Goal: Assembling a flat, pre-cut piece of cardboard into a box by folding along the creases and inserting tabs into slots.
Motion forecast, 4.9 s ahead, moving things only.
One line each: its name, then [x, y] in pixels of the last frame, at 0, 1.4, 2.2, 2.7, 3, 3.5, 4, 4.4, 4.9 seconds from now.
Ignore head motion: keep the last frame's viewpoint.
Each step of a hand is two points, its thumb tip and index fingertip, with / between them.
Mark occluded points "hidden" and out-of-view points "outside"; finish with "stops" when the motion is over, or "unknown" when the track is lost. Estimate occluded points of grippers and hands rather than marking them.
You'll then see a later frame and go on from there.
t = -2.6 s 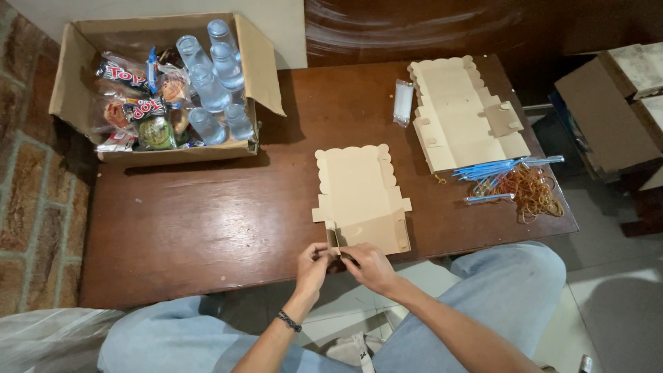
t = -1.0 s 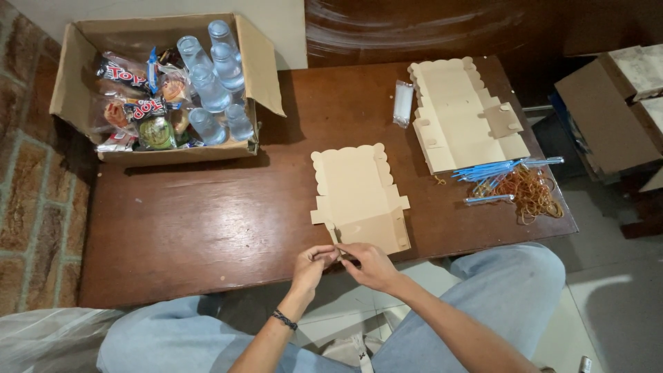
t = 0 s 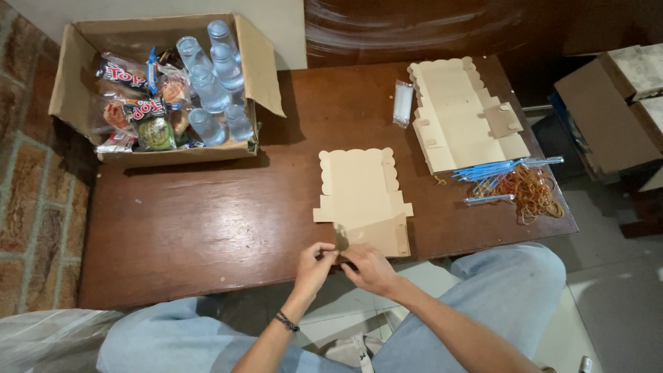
scalloped cardboard box blank: [363, 207] [338, 214] [337, 211] [339, 210] [335, 210] [344, 220] [342, 220] [343, 215] [336, 219]
left hand: [337, 252]/[336, 248] [311, 241]/[286, 216] [318, 203]/[294, 194] [311, 198]/[301, 193] [314, 194]/[305, 189] [316, 206]/[315, 211] [320, 210]/[312, 208] [324, 212]/[297, 189] [368, 232]/[358, 232]
right hand: [342, 265]/[341, 256] [377, 234]/[397, 207] [365, 242]/[358, 215] [372, 240]/[360, 215] [372, 239]/[361, 214] [376, 235]/[378, 209] [364, 223]/[372, 205] [363, 226]/[374, 202] [358, 239]/[368, 204]

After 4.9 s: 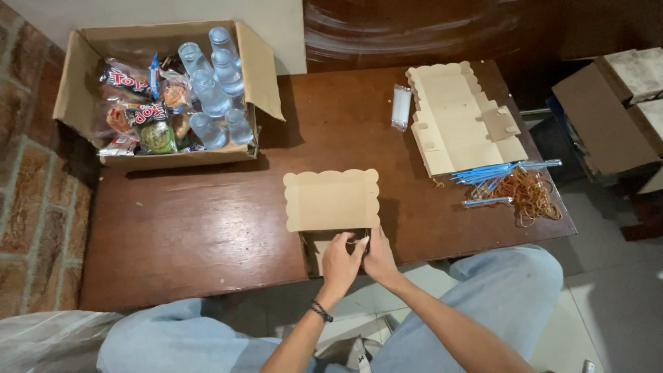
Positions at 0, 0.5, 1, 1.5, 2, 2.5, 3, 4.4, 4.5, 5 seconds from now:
right hand: [356, 245]/[365, 210] [362, 249]/[363, 215] [364, 242]/[357, 232] [369, 234]/[371, 246] [369, 235]/[367, 244] [367, 236]/[365, 243] [365, 238]/[364, 242] [364, 237]/[363, 242] [364, 237]/[363, 240] [366, 238]/[366, 245]

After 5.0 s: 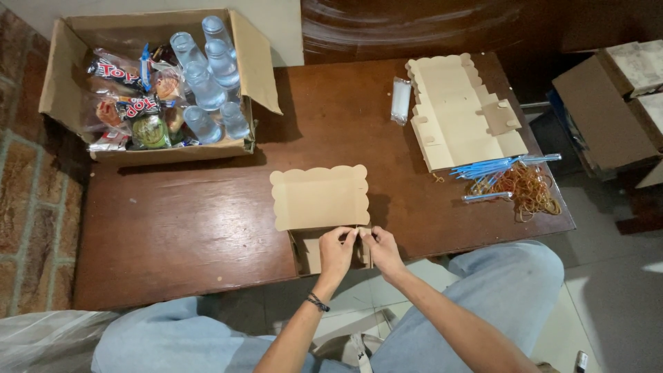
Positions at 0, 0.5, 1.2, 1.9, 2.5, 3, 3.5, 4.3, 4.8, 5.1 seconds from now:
scalloped cardboard box blank: [324, 223] [326, 222] [325, 222] [327, 222] [328, 222] [331, 220] [330, 220] [337, 220] [343, 222] [345, 224]
left hand: [356, 229]/[357, 230] [350, 228]/[353, 230] [356, 233]/[360, 231] [351, 233]/[355, 233] [349, 237]/[354, 237] [355, 253]/[348, 238] [297, 255]/[272, 237] [305, 249]/[299, 240] [318, 256]/[312, 245] [318, 258]/[316, 252]
right hand: [363, 233]/[364, 240] [362, 232]/[360, 237] [363, 230]/[363, 238] [358, 230]/[361, 239] [357, 237]/[364, 238] [363, 234]/[371, 241] [368, 216]/[372, 225] [337, 249]/[332, 233] [327, 245]/[330, 236] [324, 248]/[325, 242]

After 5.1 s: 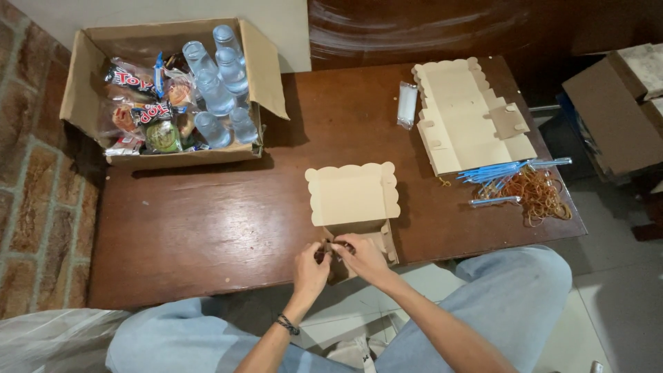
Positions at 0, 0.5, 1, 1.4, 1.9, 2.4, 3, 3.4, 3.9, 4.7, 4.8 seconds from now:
scalloped cardboard box blank: [354, 222] [366, 230] [356, 223] stops
left hand: [328, 255]/[326, 250] [332, 256]/[333, 253] [326, 246]/[330, 251] [327, 244]/[329, 247] [329, 244]/[331, 248] [330, 243]/[332, 246] [330, 247]/[331, 248] [329, 247]/[332, 247] [324, 246]/[328, 247] stops

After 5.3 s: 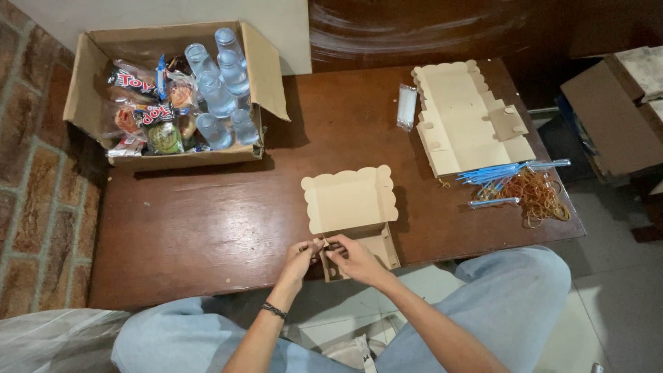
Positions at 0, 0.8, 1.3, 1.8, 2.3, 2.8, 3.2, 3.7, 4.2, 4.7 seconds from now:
scalloped cardboard box blank: [352, 225] [351, 223] [354, 224] [348, 223] [347, 223] [346, 223] [345, 222] [341, 221] [342, 225] [344, 240]
left hand: [324, 244]/[324, 250] [324, 242]/[323, 249] [321, 243]/[326, 245] [326, 239]/[319, 246] [317, 238]/[315, 245] [323, 237]/[315, 248] [320, 245]/[316, 257] [327, 231]/[313, 224] [319, 221]/[303, 207] [306, 222]/[313, 220]
right hand: [326, 253]/[325, 241] [322, 258]/[320, 243] [327, 256]/[322, 240] [319, 262]/[318, 243] [324, 260]/[321, 238] [321, 265]/[321, 237] [331, 263]/[327, 239] [389, 210]/[397, 187] [374, 206]/[379, 191] [379, 207]/[372, 199]

